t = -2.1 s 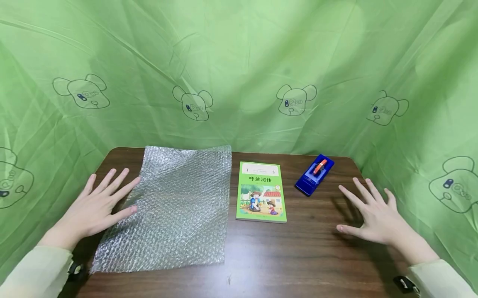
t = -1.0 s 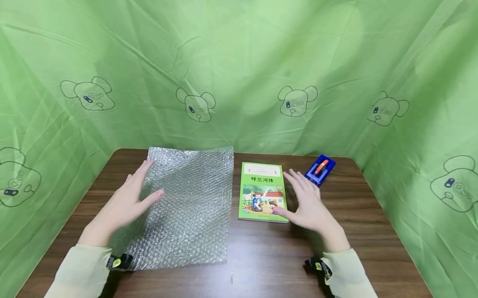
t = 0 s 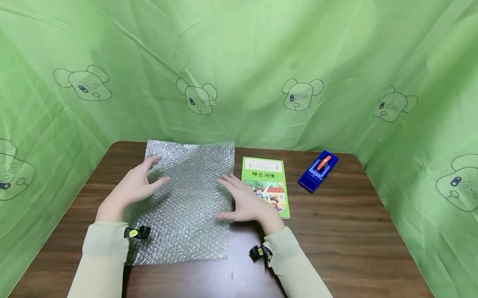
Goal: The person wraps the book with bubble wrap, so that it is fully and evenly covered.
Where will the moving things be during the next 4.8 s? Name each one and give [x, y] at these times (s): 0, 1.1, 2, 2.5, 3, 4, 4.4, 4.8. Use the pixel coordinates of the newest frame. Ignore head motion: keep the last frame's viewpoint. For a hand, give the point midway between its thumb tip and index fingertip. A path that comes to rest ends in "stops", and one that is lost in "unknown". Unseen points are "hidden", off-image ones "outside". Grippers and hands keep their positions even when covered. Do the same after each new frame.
left hand: [161, 168] [164, 187] [161, 185] [162, 191] [164, 191] stops
right hand: [215, 198] [208, 215] [207, 215] [203, 218] [209, 209] [212, 209] [212, 212] [215, 212]

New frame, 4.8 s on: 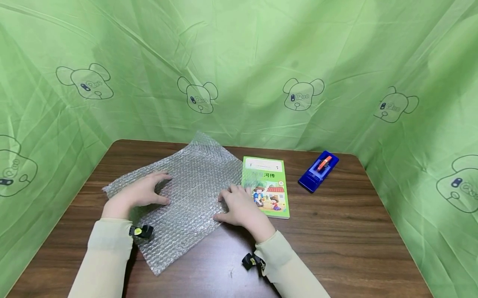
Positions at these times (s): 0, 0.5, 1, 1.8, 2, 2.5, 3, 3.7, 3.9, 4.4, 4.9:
left hand: [168, 190] [169, 190] [156, 182] [150, 188] stops
right hand: [215, 211] [215, 204] [216, 205] [216, 205] [216, 205] [240, 192] [275, 184] [286, 186] [285, 187] [279, 190] [277, 195]

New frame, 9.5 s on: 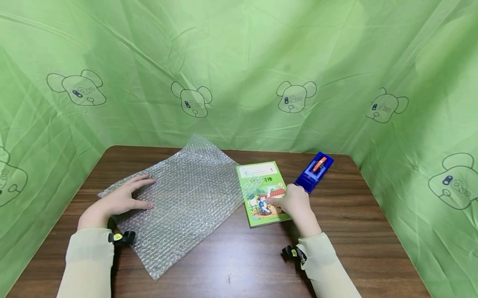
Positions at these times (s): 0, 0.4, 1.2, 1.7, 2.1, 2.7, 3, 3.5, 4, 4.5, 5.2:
clear bubble wrap sheet: [184, 200] [184, 200] [184, 200] [184, 200] [184, 200] [184, 200] [186, 200] [182, 201] [195, 202] [202, 201] [203, 201]
green illustrated paperback book: [264, 193] [265, 193] [266, 192] [270, 191] [279, 183] [285, 165] [282, 163] [261, 168] [256, 170] [249, 174] [234, 182]
right hand: [275, 202] [278, 202] [277, 202] [284, 192] [291, 180] [303, 167] [303, 162] [281, 165] [276, 164] [266, 167] [248, 173]

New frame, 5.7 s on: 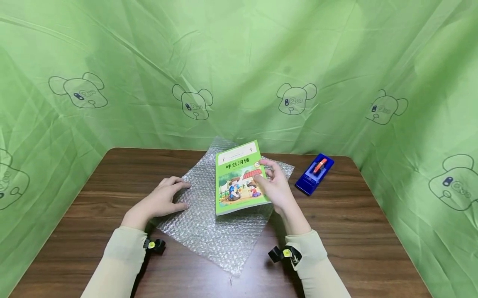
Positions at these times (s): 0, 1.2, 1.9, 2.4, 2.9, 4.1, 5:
green illustrated paperback book: [242, 177] [238, 183] [234, 186] [230, 190] stops
right hand: [255, 169] [251, 177] [248, 183] [245, 189] [246, 195] [246, 198] [251, 203]

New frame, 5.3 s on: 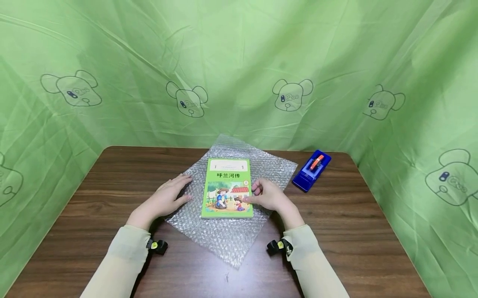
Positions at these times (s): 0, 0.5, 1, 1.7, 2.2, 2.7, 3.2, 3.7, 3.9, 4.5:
left hand: [188, 188] [189, 188] [190, 189] [192, 190] [199, 202] [204, 230] [206, 234] [210, 211] [210, 205] [215, 197]
right hand: [247, 196] [246, 191] [247, 191] [247, 190] [246, 201] [247, 228] [252, 227] [250, 208] [250, 206] [249, 203]

